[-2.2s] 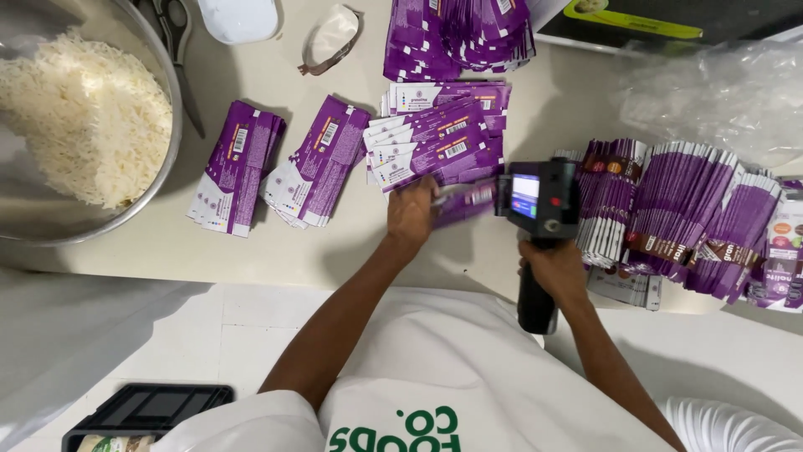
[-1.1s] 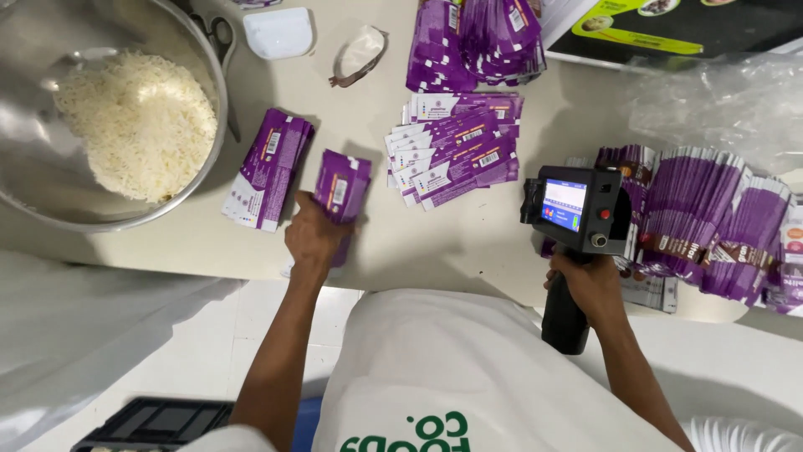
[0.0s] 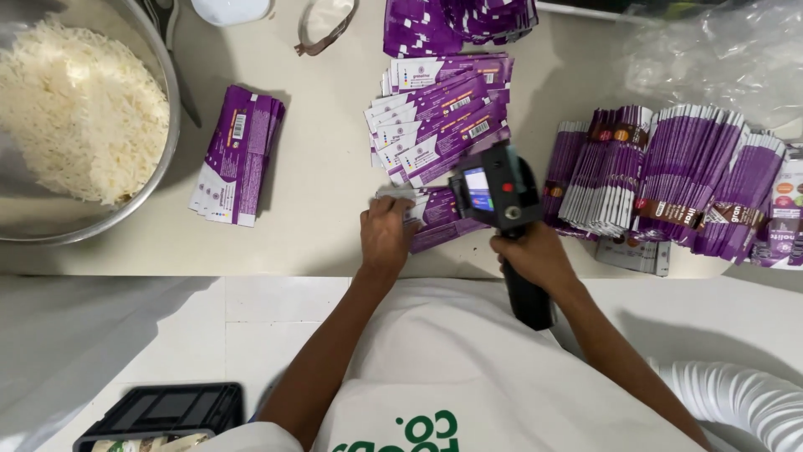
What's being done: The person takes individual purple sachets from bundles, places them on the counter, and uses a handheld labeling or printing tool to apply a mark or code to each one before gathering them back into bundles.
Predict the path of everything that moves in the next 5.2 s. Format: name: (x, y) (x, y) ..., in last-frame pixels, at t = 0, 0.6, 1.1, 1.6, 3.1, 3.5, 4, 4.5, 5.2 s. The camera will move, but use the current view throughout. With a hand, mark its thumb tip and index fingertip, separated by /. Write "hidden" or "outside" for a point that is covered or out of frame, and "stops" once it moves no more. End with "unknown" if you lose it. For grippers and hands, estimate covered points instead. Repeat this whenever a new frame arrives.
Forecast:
black handheld inkjet printer: (499, 198) (532, 191) (512, 187) (478, 202) (528, 181) (468, 198) (494, 190) (526, 182) (554, 183)
purple sachet: (433, 213) (412, 173) (366, 159) stops
purple sachet: hidden hidden hidden hidden (434, 198) (402, 169) (402, 169) hidden hidden
purple sachet: hidden hidden hidden hidden hidden hidden (434, 214) (419, 174) (410, 166)
left hand: (415, 225)/(411, 207) (391, 195)/(380, 167) (421, 219)/(413, 207) (421, 227)/(414, 215) (407, 209)/(402, 197) (421, 222)/(411, 204) (414, 198)/(401, 184) (397, 195)/(386, 172) (416, 212)/(411, 209)
right hand: (483, 244)/(499, 253) (504, 236)/(518, 253) (500, 235)/(510, 245) (472, 248)/(485, 250) (503, 229)/(513, 235) (466, 240)/(476, 243) (478, 236)/(493, 242) (509, 231)/(517, 239) (526, 234)/(538, 232)

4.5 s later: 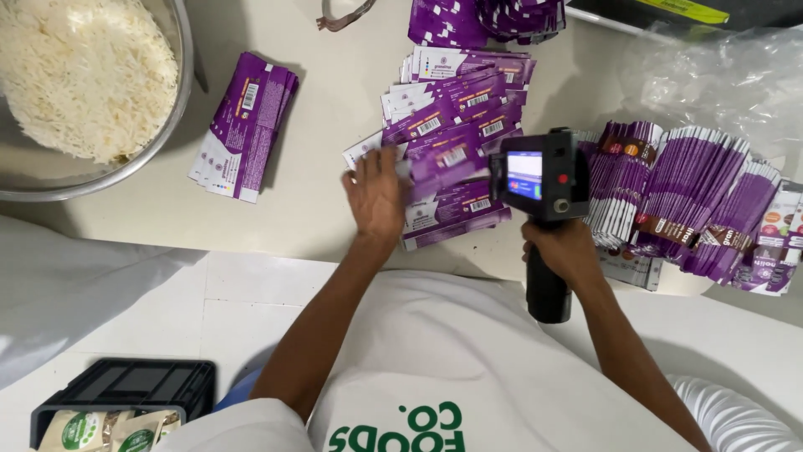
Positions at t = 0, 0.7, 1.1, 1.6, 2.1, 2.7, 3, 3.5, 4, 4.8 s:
black handheld inkjet printer: (542, 186) (569, 189) (561, 203) (568, 206) (570, 199) (552, 195) (490, 194) (564, 182) (560, 194) (541, 186)
purple sachet: hidden hidden (414, 111) (416, 104) (407, 99) (301, 217) stops
purple sachet: hidden (458, 201) (435, 143) (432, 134) (421, 136) (421, 136) (421, 136) (421, 136) (421, 136) hidden
purple sachet: hidden hidden hidden hidden hidden hidden hidden (451, 206) (449, 182) (414, 136)
left hand: (407, 185)/(400, 160) (423, 204)/(420, 201) (419, 170)/(420, 140) (413, 150)/(407, 116) (399, 142)/(384, 112) (399, 218)/(380, 199) (426, 210)/(420, 193) (422, 206)/(423, 192) (409, 187)/(407, 184) (402, 180)/(392, 158)
right hand: (519, 232)/(525, 241) (536, 237)/(546, 237) (530, 247)/(541, 245) (525, 246)/(555, 240) (528, 239)/(554, 233) (518, 239)/(530, 253) (478, 238)/(487, 241) (535, 226)/(544, 229) (524, 237)/(541, 241) (515, 233)/(524, 241)

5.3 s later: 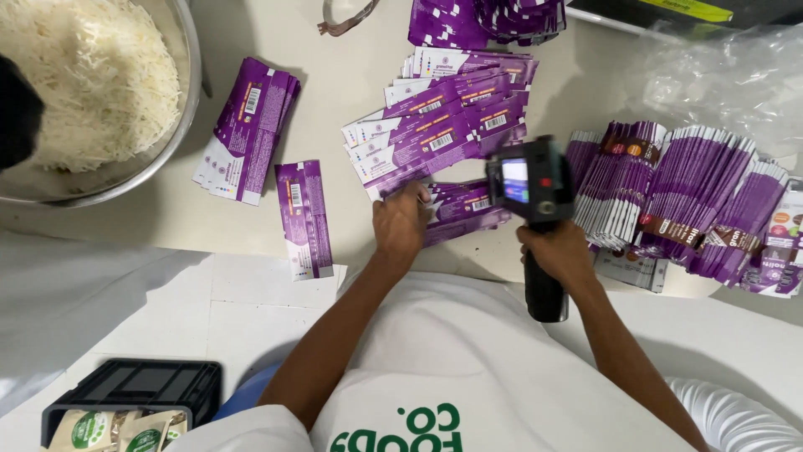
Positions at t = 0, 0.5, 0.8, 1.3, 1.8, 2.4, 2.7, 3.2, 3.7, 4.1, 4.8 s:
black handheld inkjet printer: (532, 191) (499, 194) (546, 192) (530, 186) (487, 197) (482, 205) (546, 192) (504, 197) (571, 199) (568, 207) (497, 207)
purple sachet: hidden (443, 209) (436, 164) (420, 162) (420, 162) (420, 162) (420, 162) hidden hidden hidden hidden
purple sachet: hidden hidden hidden hidden hidden (434, 214) (453, 200) (420, 159) (420, 159) (420, 159) hidden
left hand: (429, 212)/(425, 204) (428, 213)/(424, 199) (403, 178)/(393, 151) (428, 212)/(423, 205) (430, 216)/(421, 200) (426, 220)/(420, 210) (419, 207)/(415, 202) (426, 218)/(418, 209) (425, 219)/(417, 209) (423, 218)/(416, 209) (430, 220)/(422, 206)
right hand: (512, 233)/(523, 242) (487, 237)/(497, 243) (517, 239)/(525, 245) (512, 232)/(525, 236) (476, 239)/(487, 242) (477, 248)/(487, 247) (516, 237)/(526, 244) (490, 242)/(503, 241) (533, 246)/(545, 245) (541, 251)/(543, 253) (482, 252)/(492, 249)

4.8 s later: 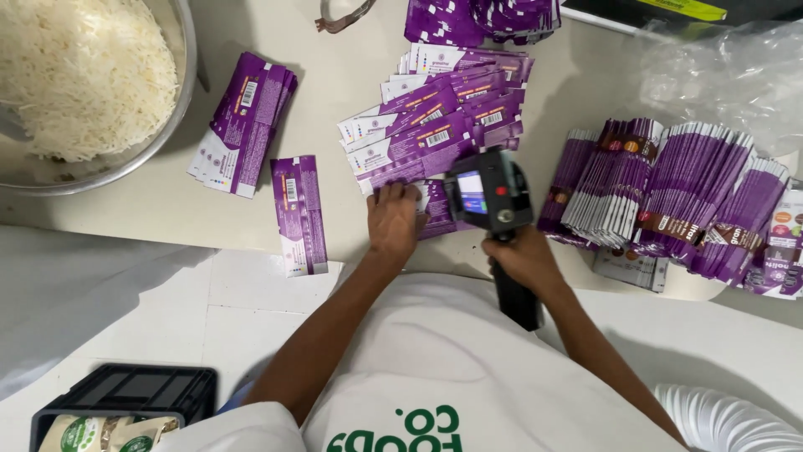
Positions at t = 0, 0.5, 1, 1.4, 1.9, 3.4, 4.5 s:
black handheld inkjet printer: (492, 202) (542, 190) (517, 187) (491, 193) (561, 195) (577, 246) (508, 226)
stack of purple sachets: (437, 211) (437, 211) (437, 211) (437, 211) (437, 211) (490, 230) (463, 232)
purple sachet: (435, 206) (427, 161) (414, 154) (414, 154) hidden hidden hidden
purple sachet: hidden hidden hidden (436, 205) (435, 159) (434, 162) hidden
left hand: (425, 217)/(417, 202) (398, 178)/(387, 162) (420, 213)/(411, 203) (428, 207)/(422, 194) (408, 174)/(395, 150) (468, 249)/(450, 210) (455, 237)/(435, 210)
right hand: (477, 246)/(487, 245) (509, 236)/(521, 241) (502, 233)/(514, 238) (477, 237)/(488, 241) (526, 240)/(533, 243) (525, 282)/(548, 283) (490, 268)/(500, 279)

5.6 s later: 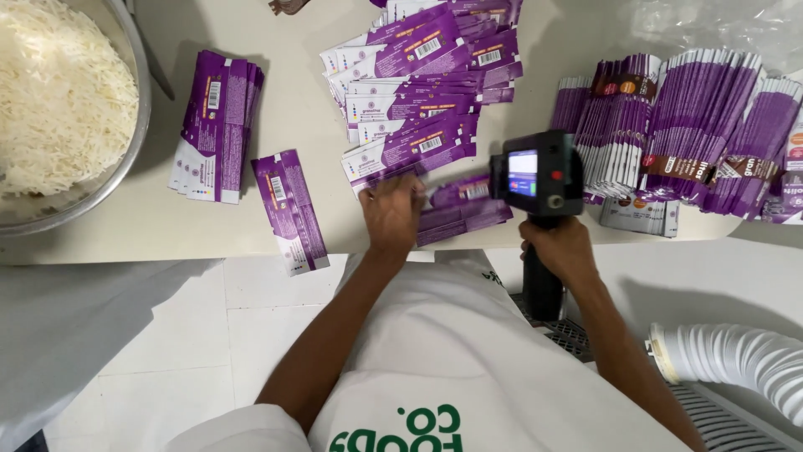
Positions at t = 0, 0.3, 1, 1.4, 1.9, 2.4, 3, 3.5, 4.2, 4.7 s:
black handheld inkjet printer: (540, 186) (493, 200) (482, 198) (553, 181) (559, 187) (482, 197) (561, 192) (537, 196) (527, 197) (528, 191)
purple sachet: (454, 195) (408, 155) hidden hidden hidden hidden hidden hidden hidden hidden
purple sachet: hidden hidden hidden (454, 206) (454, 202) (414, 158) (414, 158) hidden hidden hidden
purple sachet: hidden hidden hidden hidden hidden hidden (456, 207) (420, 155) hidden hidden
left hand: (422, 201)/(418, 194) (435, 217)/(422, 203) (430, 212)/(419, 196) (422, 212)/(414, 200) (418, 208)/(415, 202) (424, 211)/(418, 195) (419, 209)/(420, 193) (387, 170)/(380, 154) (389, 178)/(380, 163) (423, 209)/(417, 206)
right hand: (512, 231)/(527, 242) (485, 245)/(497, 256) (476, 241)/(489, 248) (521, 228)/(534, 243) (523, 234)/(538, 243) (469, 239)/(485, 252) (521, 240)/(535, 250) (512, 241)/(521, 250) (508, 242)/(516, 252) (508, 236)/(518, 248)

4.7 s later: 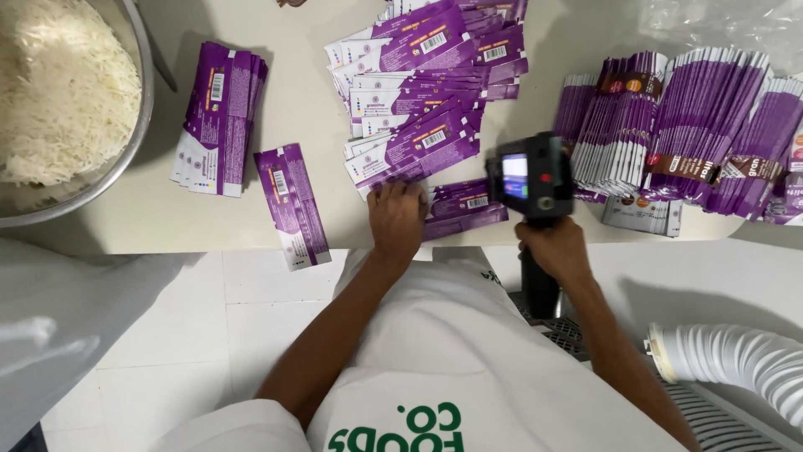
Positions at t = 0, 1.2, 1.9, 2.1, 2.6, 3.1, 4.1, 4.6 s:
black handheld inkjet printer: (532, 188) (507, 203) (536, 196) (515, 201) (552, 194) (553, 197) (538, 195) (520, 191)
purple sachet: hidden (447, 210) (453, 199) (421, 151) (421, 151) (426, 100) hidden hidden
purple sachet: hidden hidden hidden hidden hidden hidden (430, 152) (414, 149)
left hand: (425, 205)/(419, 202) (427, 213)/(421, 207) (427, 204)/(423, 195) (418, 187)/(410, 178) (425, 215)/(420, 200) (405, 134)/(403, 126) (398, 168)/(386, 151) (422, 203)/(419, 190)
right hand: (512, 233)/(521, 245) (498, 244)/(511, 253) (512, 238)/(519, 251) (496, 243)/(508, 257) (523, 238)/(533, 248) (516, 240)/(537, 241) (512, 236)/(521, 250) (502, 233)/(510, 246)

